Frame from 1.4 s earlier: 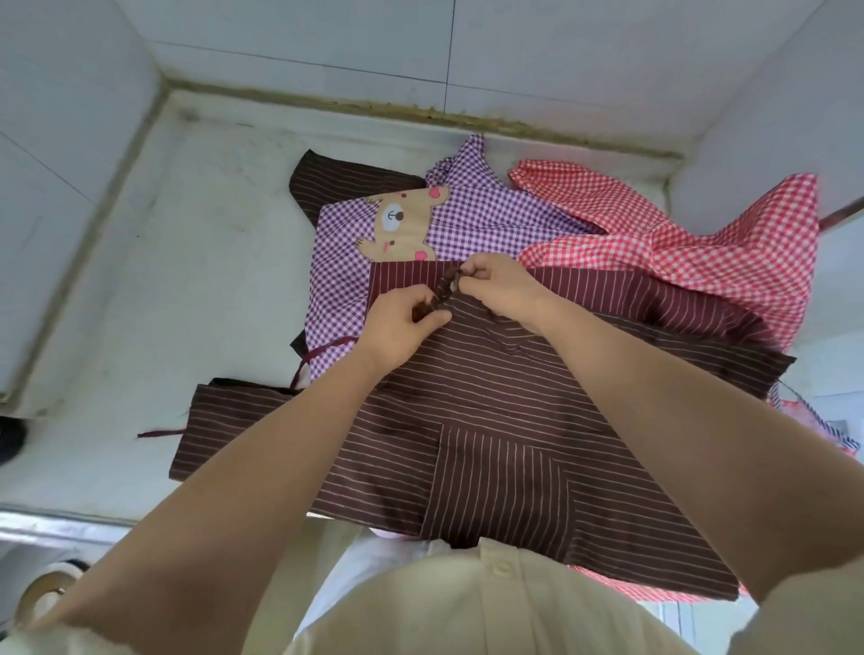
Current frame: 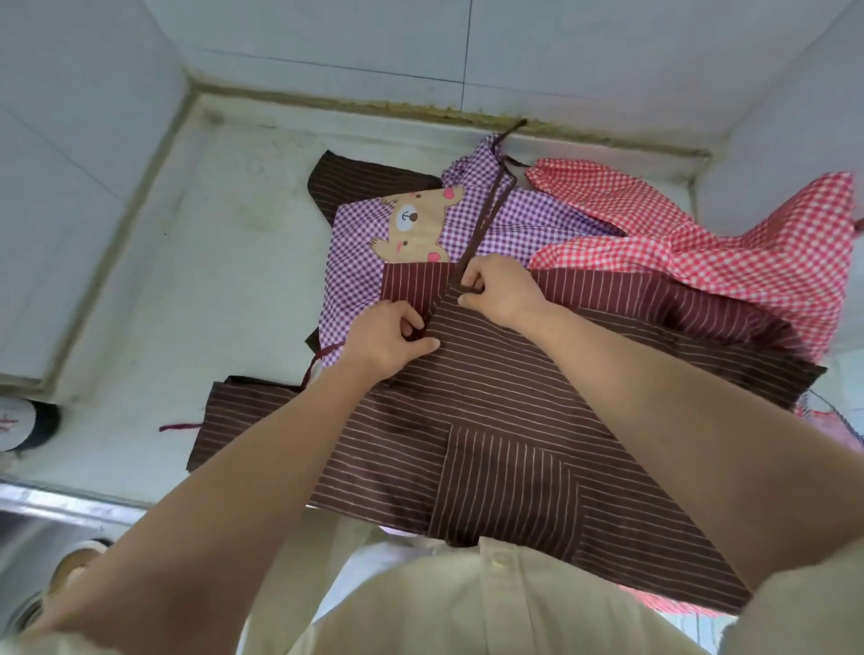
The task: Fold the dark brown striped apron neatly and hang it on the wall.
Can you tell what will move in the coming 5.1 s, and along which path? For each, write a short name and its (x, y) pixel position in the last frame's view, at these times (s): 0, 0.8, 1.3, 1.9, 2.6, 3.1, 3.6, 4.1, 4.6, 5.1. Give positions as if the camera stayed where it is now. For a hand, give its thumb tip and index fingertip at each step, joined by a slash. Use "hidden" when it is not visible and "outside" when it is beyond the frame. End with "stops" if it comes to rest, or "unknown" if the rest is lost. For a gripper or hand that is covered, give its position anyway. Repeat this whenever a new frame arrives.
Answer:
dark brown striped apron: (533, 419) (546, 404) (532, 414) (508, 420) (560, 446) (582, 438) (623, 454) (624, 458) (563, 424) (561, 431)
left hand: (436, 337)/(421, 328) (414, 338)/(403, 327) (303, 433)/(282, 392) (287, 468)/(299, 508) (418, 419)/(418, 415) (575, 525)/(588, 498) (616, 522)/(602, 473) (508, 458)/(459, 448) (430, 435)/(421, 433) (444, 437)/(410, 416)
right hand: (460, 296)/(463, 282) (446, 388)/(442, 353) (384, 438)/(395, 385) (357, 455)/(386, 383) (441, 421)/(427, 411) (736, 476)/(655, 478) (738, 542)/(725, 549) (727, 534)/(749, 576) (653, 493)/(661, 511) (674, 514)/(682, 535)

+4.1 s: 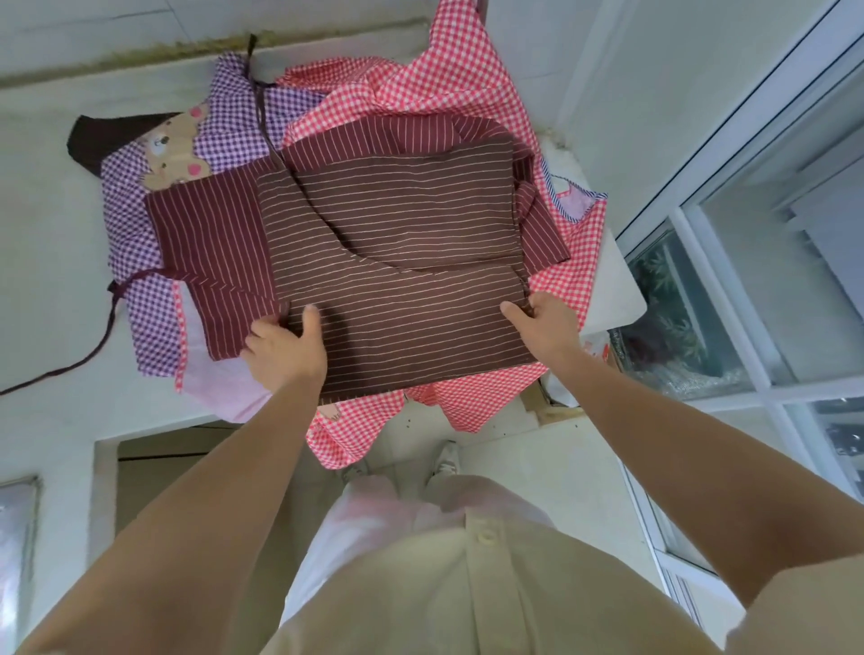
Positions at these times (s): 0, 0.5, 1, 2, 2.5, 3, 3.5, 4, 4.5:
dark brown striped apron: (402, 270) (345, 263) (355, 274) (356, 273) (357, 269) (355, 254) (360, 271) (352, 254) (350, 247)
left hand: (309, 309)/(274, 323) (222, 309)/(227, 318) (259, 320)/(223, 315) (368, 348)/(350, 299) (390, 321)/(370, 261) (384, 317)/(370, 264) (312, 414)/(314, 338) (277, 351)/(257, 306) (260, 332)/(272, 306)
right hand: (507, 301)/(524, 320) (449, 297)/(461, 309) (472, 307)/(478, 318) (420, 282)/(424, 259) (458, 175)/(466, 177) (396, 237)/(381, 222) (390, 341)/(371, 304) (357, 332)/(355, 335) (354, 279)/(361, 302)

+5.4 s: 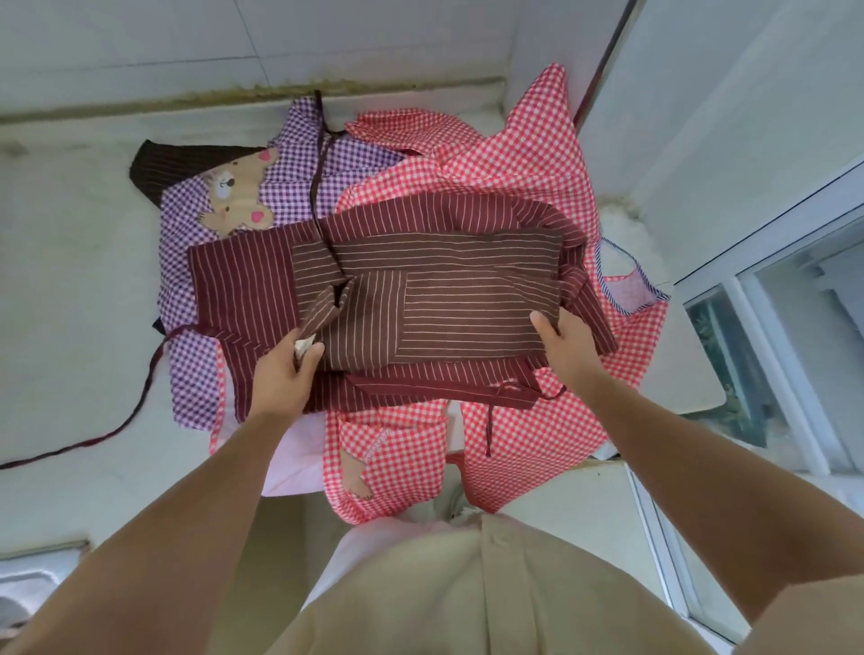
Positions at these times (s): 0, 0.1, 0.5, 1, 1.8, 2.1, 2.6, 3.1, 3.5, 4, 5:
dark brown striped apron: (432, 304) (428, 297) (418, 318) (415, 322) (420, 324) (418, 321) (420, 319) (419, 318) (421, 319) (392, 347) (375, 398)
left hand: (318, 344)/(316, 336) (303, 329)/(305, 321) (298, 335)/(291, 342) (289, 346)/(269, 336) (386, 333)/(369, 293) (378, 332)/(361, 292) (360, 331)/(347, 295) (322, 352)/(271, 343) (315, 364)/(312, 378) (304, 324)/(317, 335) (375, 470)/(382, 407)
right hand: (534, 311)/(529, 308) (540, 284)/(536, 281) (529, 295)/(527, 309) (522, 298)/(527, 313) (474, 312)/(488, 277) (436, 308)/(437, 272) (412, 335)/(407, 299) (449, 321)/(442, 285) (413, 292)/(422, 258) (406, 314)/(406, 316) (438, 400)/(435, 409)

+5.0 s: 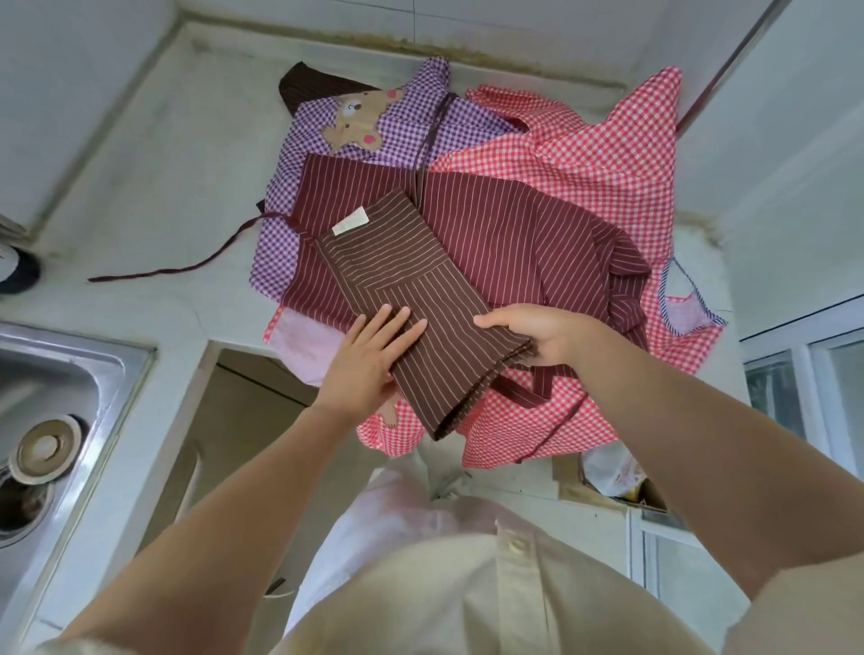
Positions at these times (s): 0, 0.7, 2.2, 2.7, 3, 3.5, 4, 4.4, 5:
dark brown striped apron: (419, 311) (386, 260) (366, 239) (376, 241) (384, 218) (417, 284) (426, 344) (430, 365) (467, 333)
left hand: (396, 378)/(421, 321) (367, 288)/(376, 295) (330, 247)/(323, 264) (366, 236)/(342, 231) (379, 222)/(367, 215) (423, 253)/(428, 246) (435, 322)/(449, 314) (456, 332)/(460, 327) (470, 278)/(472, 278)
right hand: (473, 327)/(468, 336) (425, 251)/(426, 260) (385, 214)/(409, 232) (389, 216)/(400, 220) (403, 187)/(430, 186) (473, 233)/(460, 224) (483, 295)/(481, 296) (495, 293)/(500, 309) (493, 296)/(494, 307)

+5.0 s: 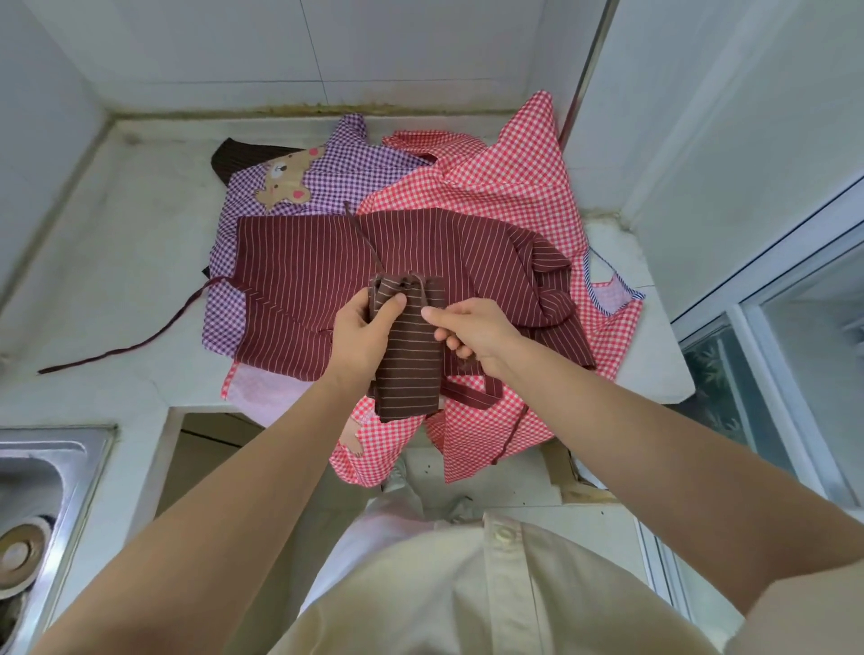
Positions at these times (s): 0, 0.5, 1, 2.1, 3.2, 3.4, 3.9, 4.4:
dark brown striped apron: (408, 348) (426, 336) (441, 262) (400, 300) (390, 282) (413, 349) (422, 372) (403, 311)
left hand: (398, 297)/(402, 297) (394, 274)/(414, 281) (437, 322)/(434, 343) (398, 284)/(399, 281) (381, 262)/(395, 267) (418, 320)/(432, 340) (444, 344)/(436, 360) (383, 288)/(393, 301)
right hand: (424, 310)/(429, 321) (440, 300)/(435, 319) (466, 265)/(472, 269) (440, 275)/(437, 286) (427, 308)/(427, 330) (453, 353)/(453, 351) (412, 310)/(419, 320) (411, 292)/(405, 293)

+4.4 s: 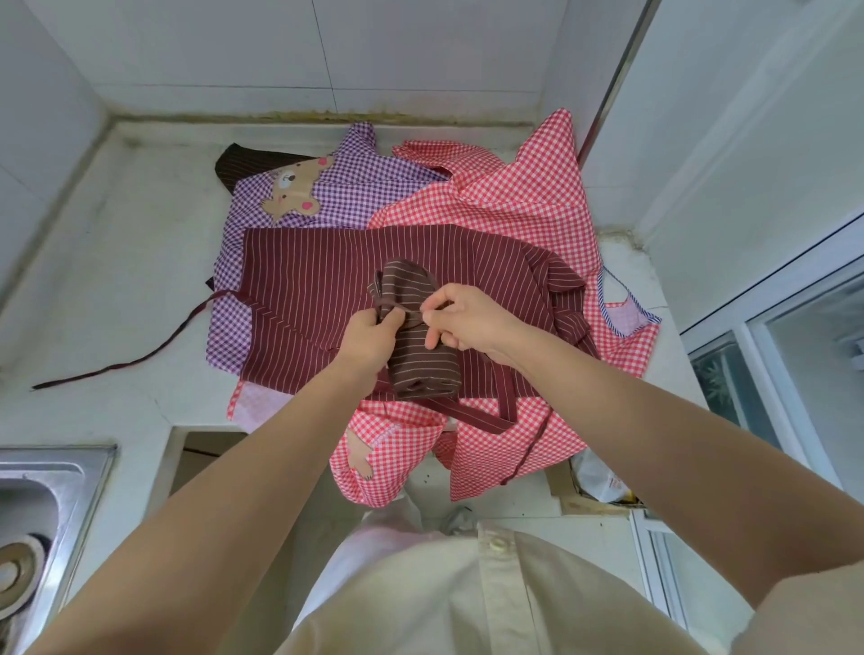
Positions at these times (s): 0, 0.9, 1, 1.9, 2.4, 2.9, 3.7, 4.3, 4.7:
dark brown striped apron: (419, 334) (420, 331) (418, 331) (407, 334) (403, 339) stops
left hand: (398, 309)/(408, 322) (402, 304)/(408, 312) (400, 305)/(405, 312) (385, 312)/(393, 313) (365, 322)/(362, 337) (374, 305)/(376, 327) (401, 321)/(409, 314) (383, 303)/(395, 307) (377, 300)/(384, 297)
right hand: (429, 315)/(422, 315) (424, 312)/(428, 318) (424, 313)/(421, 311) (444, 283)/(439, 284) (427, 303)/(422, 307) (423, 305)/(419, 309) (396, 305)/(393, 304) (444, 287)/(444, 285) (398, 307)/(399, 308)

